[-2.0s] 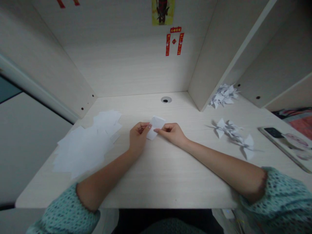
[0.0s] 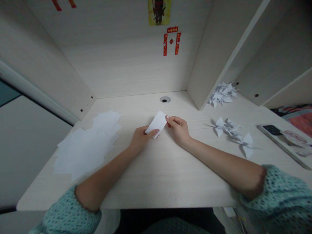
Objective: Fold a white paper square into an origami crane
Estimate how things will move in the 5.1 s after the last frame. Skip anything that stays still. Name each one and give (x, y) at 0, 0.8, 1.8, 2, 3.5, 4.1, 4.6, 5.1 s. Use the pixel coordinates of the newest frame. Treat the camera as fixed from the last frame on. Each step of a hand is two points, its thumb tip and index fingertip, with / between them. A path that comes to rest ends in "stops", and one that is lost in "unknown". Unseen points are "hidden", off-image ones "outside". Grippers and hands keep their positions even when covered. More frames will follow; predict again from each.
left hand: (159, 130)/(157, 136) (156, 129)/(155, 131) (155, 129)/(156, 131) (155, 129)/(155, 131) (147, 122)/(149, 126) (146, 122)/(148, 124) (150, 126)/(151, 131) (153, 127)/(154, 124)
right hand: (167, 117)/(168, 125) (160, 122)/(162, 125) (155, 133)/(156, 135) (154, 135)/(155, 136) (155, 134)/(156, 141) (157, 127)/(156, 136) (160, 123)/(159, 127) (161, 123)/(161, 124)

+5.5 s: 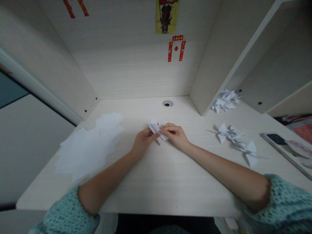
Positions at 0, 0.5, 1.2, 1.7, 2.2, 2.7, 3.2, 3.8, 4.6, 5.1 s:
folded white paper square: (158, 131) (159, 128) (156, 125) (161, 129) (156, 129) (158, 125) (156, 125) (156, 126) (156, 127) (157, 129)
left hand: (160, 134)/(160, 127) (154, 129)/(155, 126) (152, 127)/(152, 124) (153, 133)/(156, 127) (148, 131)/(150, 123) (146, 125)/(145, 119) (151, 127)/(145, 118) (150, 125)/(149, 122) (154, 129)/(143, 115) (154, 129)/(152, 121)
right hand: (160, 132)/(160, 134) (168, 123)/(167, 124) (165, 124)/(168, 119) (167, 124)/(169, 118) (166, 125)/(166, 121) (169, 122)/(169, 118) (164, 130)/(162, 121) (165, 128)/(161, 123) (163, 130)/(162, 128) (163, 130)/(162, 129)

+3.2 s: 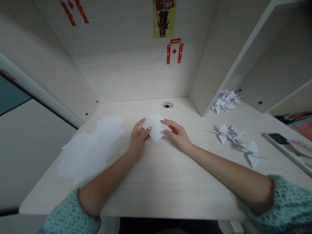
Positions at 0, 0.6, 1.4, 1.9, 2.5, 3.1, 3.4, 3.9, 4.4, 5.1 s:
folded white paper square: (156, 127) (156, 128) (157, 129) (158, 131) (160, 134) (159, 134) (157, 135) (162, 135) (160, 133) (159, 133)
left hand: (151, 129)/(145, 120) (150, 127)/(149, 124) (155, 131)/(143, 117) (155, 131)/(153, 122) (154, 132)/(156, 127) (158, 135)/(158, 130) (154, 131)/(157, 130) (159, 135)/(160, 135) (158, 134)/(158, 137) (159, 134)/(159, 139)
right hand: (164, 131)/(162, 123) (166, 130)/(161, 125) (163, 131)/(162, 129) (163, 132)/(162, 131) (162, 134)/(160, 132) (160, 134)/(161, 134) (161, 134)/(160, 134) (162, 131)/(162, 126) (162, 130)/(160, 130) (161, 132)/(161, 133)

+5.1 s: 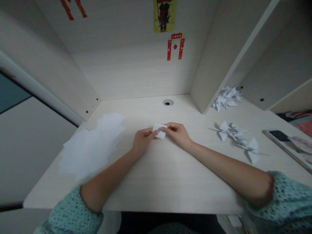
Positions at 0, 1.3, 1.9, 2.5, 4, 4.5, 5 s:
right hand: (161, 129)/(161, 130) (162, 127)/(163, 133) (165, 124)/(167, 131) (168, 122)/(171, 130) (166, 124)/(167, 130) (167, 123)/(167, 128) (165, 123)/(166, 128)

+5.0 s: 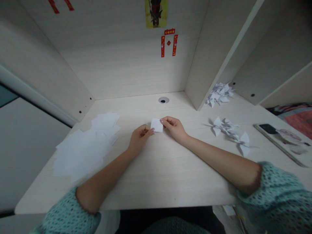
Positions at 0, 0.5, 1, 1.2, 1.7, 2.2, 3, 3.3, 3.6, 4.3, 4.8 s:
folded white paper square: (157, 125) (156, 132) (154, 131) (154, 125) (151, 127) (152, 129) (152, 124) (151, 124) (152, 124) (155, 125) (155, 125)
left hand: (154, 130)/(152, 135) (154, 129)/(150, 139) (153, 128)/(152, 137) (155, 130)/(154, 132) (152, 128)/(153, 130) (153, 128)/(151, 131) (151, 127)/(150, 120) (152, 129)/(151, 122) (153, 130)/(151, 122) (156, 131)/(155, 125) (153, 130)/(153, 126)
right hand: (161, 121)/(161, 125) (157, 127)/(155, 127) (158, 126)/(156, 126) (159, 124)/(160, 124) (156, 129)/(156, 125) (156, 130)/(156, 131) (156, 133)/(153, 126) (156, 132)/(153, 125) (157, 131)/(153, 124) (159, 125)/(158, 128) (158, 127)/(157, 126)

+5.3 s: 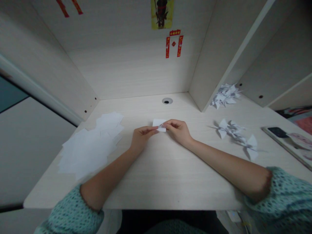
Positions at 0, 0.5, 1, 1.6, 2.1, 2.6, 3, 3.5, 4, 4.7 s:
left hand: (158, 131)/(157, 127) (157, 129)/(157, 127) (156, 128)/(155, 125) (157, 129)/(152, 119) (156, 128)/(153, 121) (158, 130)/(155, 123) (157, 129)/(156, 126) stops

